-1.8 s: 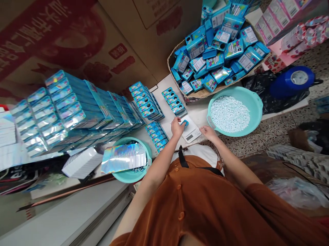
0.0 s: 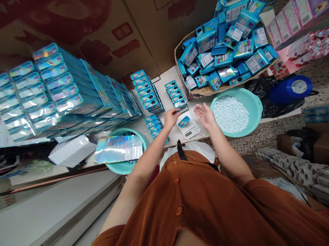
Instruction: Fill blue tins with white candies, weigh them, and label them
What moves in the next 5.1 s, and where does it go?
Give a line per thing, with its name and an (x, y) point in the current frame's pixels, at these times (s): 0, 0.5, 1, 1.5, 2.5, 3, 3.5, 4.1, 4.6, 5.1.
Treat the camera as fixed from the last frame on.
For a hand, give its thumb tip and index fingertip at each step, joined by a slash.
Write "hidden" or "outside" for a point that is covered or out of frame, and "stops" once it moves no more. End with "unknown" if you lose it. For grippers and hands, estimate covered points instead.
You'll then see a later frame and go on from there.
blue candy tin: (184, 122) (184, 122) (184, 122) (182, 124) (184, 110) (184, 110) (184, 109) (181, 110) (180, 107) (178, 106)
left hand: (181, 112)/(181, 111) (179, 102)/(178, 101) (183, 102)/(171, 94) (184, 103)/(174, 103) unknown
right hand: (204, 102)/(196, 107) (213, 113)/(208, 115) (210, 114)/(207, 116) (187, 124)/(180, 120) (190, 112)/(183, 107) (189, 111)/(183, 106) (189, 110)/(184, 106) (186, 110)/(179, 107) (183, 108)/(186, 100) (180, 101)/(182, 101)

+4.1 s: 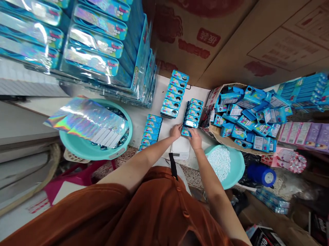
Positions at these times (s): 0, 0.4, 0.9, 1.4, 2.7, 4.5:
holographic label sheet: (87, 122) (87, 122) (87, 122) (87, 122) (93, 124) (59, 118)
left hand: (181, 126)/(183, 123) (188, 131)/(185, 122) (190, 127)/(185, 124) (193, 129)/(183, 121) (87, 133)/(85, 133) (42, 137)/(50, 135)
right hand: (190, 136)/(187, 128) (191, 134)/(197, 129) (193, 127)/(193, 125) (194, 128)/(193, 126) (170, 146)/(171, 142) (91, 136)/(97, 143)

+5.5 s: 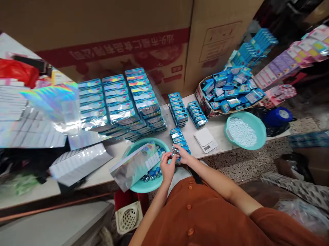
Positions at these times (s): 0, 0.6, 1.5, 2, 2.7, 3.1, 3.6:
handful of small blue caps: (176, 153) (220, 142) (223, 134) (221, 130) (220, 130) (222, 133) (219, 131)
left hand: (175, 155)/(174, 155) (203, 115)/(204, 115) (205, 114)/(204, 115) (218, 122)/(217, 124) (205, 109)/(203, 111) (204, 110)/(201, 109) (203, 110)/(201, 111)
right hand: (173, 144)/(174, 150) (218, 137)/(218, 141) (222, 130)/(220, 133) (219, 126)/(217, 129) (218, 126)/(215, 128) (220, 129)/(217, 131) (218, 127)/(214, 130)

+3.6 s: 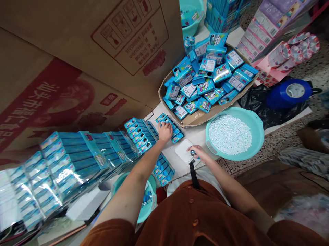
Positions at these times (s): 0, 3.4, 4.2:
right hand: (191, 149)/(188, 151) (191, 160)/(197, 161) unknown

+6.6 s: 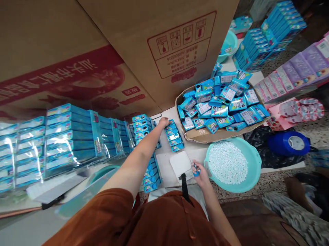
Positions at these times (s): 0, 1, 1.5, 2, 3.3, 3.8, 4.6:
handful of small blue caps: (196, 170) hidden hidden hidden (163, 174) (164, 165) hidden
left hand: (173, 123)/(168, 120) (183, 157)/(184, 151) unknown

